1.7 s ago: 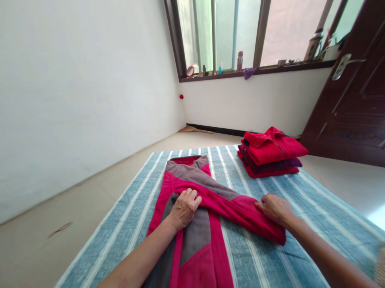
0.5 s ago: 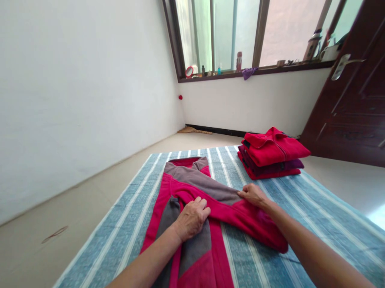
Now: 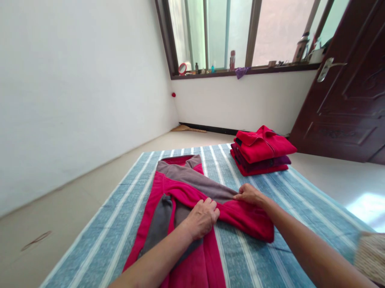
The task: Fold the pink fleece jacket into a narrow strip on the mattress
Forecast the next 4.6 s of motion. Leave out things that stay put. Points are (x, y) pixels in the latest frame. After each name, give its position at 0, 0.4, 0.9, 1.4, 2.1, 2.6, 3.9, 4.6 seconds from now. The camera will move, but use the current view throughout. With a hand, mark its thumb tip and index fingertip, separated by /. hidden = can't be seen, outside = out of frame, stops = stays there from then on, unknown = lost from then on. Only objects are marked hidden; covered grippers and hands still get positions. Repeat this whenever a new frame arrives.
pink and gray fleece jacket: (185, 214) (185, 218) (185, 217) (186, 217) (187, 218) (187, 220) (185, 208) (181, 207)
left hand: (216, 215)/(214, 217) (227, 219)/(227, 220) (233, 224)/(232, 223) (240, 225)/(237, 226) (241, 234)/(236, 235) (242, 236)/(238, 236) (168, 205)/(172, 197) (168, 208)/(175, 200)
right hand: (233, 198)/(241, 201) (238, 201)/(246, 203) (249, 203)/(255, 206) (282, 227)/(262, 208) (282, 217)/(270, 217) (257, 259)/(250, 230) (179, 201)/(178, 204) (175, 204)/(175, 213)

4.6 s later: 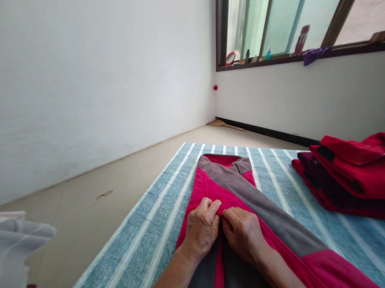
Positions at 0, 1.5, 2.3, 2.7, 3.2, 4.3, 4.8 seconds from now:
pink and gray fleece jacket: (232, 220) (232, 223) (233, 225) stops
right hand: (226, 216)/(225, 227) (231, 210)/(228, 214) (231, 210)/(227, 213) (231, 211)/(227, 214) (230, 211)/(227, 214) (240, 210)/(234, 212) (237, 211)/(232, 208)

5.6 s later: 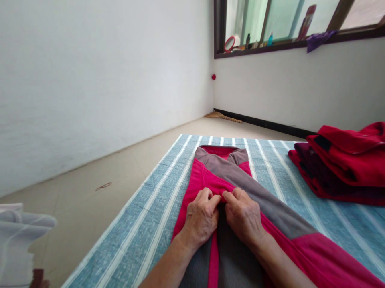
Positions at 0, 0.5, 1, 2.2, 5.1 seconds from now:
pink and gray fleece jacket: (227, 216) (228, 216) (228, 216) (227, 212) (224, 209)
left hand: (212, 207)/(221, 204) (214, 204)/(222, 203) (213, 205)/(220, 205) (216, 201)/(219, 201) (222, 153)/(219, 151)

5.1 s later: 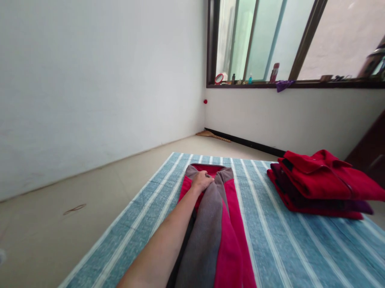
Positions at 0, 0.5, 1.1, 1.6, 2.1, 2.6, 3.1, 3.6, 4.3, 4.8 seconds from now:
pink and gray fleece jacket: (213, 228) (215, 267) (209, 235) (211, 234) (210, 240) (211, 240) (213, 242) (213, 239) (219, 259) (219, 261)
left hand: (212, 172)/(209, 171) (213, 172)/(212, 171) (211, 173)/(209, 172) (210, 184)/(204, 176) (226, 216)/(222, 198) (221, 214)/(220, 201) (211, 226)/(212, 209) (204, 229)/(197, 225) outside (239, 249)/(244, 251)

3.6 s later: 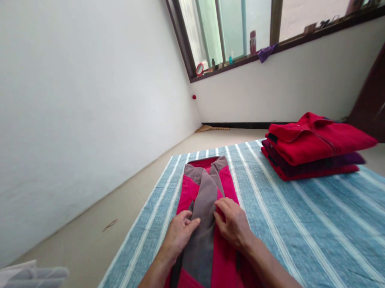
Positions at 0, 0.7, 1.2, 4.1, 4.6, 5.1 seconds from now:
pink and gray fleece jacket: (209, 224) (203, 240) (209, 240) (214, 225) (209, 219) (207, 219)
left hand: (200, 218)/(196, 215) (206, 280)/(206, 272) (222, 228)/(228, 228) (207, 173)/(204, 169) (215, 174)/(210, 172) (216, 185)/(214, 180)
right hand: (218, 212)/(213, 212) outside/(197, 270) (298, 237)/(302, 228) unknown

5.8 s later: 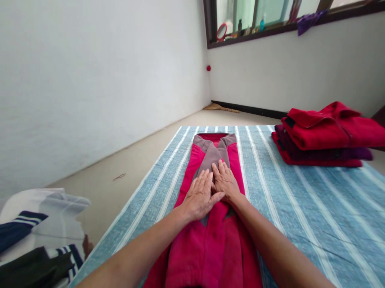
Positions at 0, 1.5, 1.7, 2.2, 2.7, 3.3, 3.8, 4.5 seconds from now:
pink and gray fleece jacket: (212, 208) (212, 226) (213, 226) (213, 228) (213, 229) (212, 228) (218, 221) (222, 198)
left hand: (222, 192)/(213, 173) outside/(214, 222) outside/(213, 221) unknown
right hand: (209, 180)/(213, 165) (207, 180)/(215, 164) (207, 180)/(215, 164) (202, 197)/(208, 176) (221, 227)/(221, 205) (237, 231)/(233, 213) (254, 223)/(247, 213) (259, 225)/(250, 217)

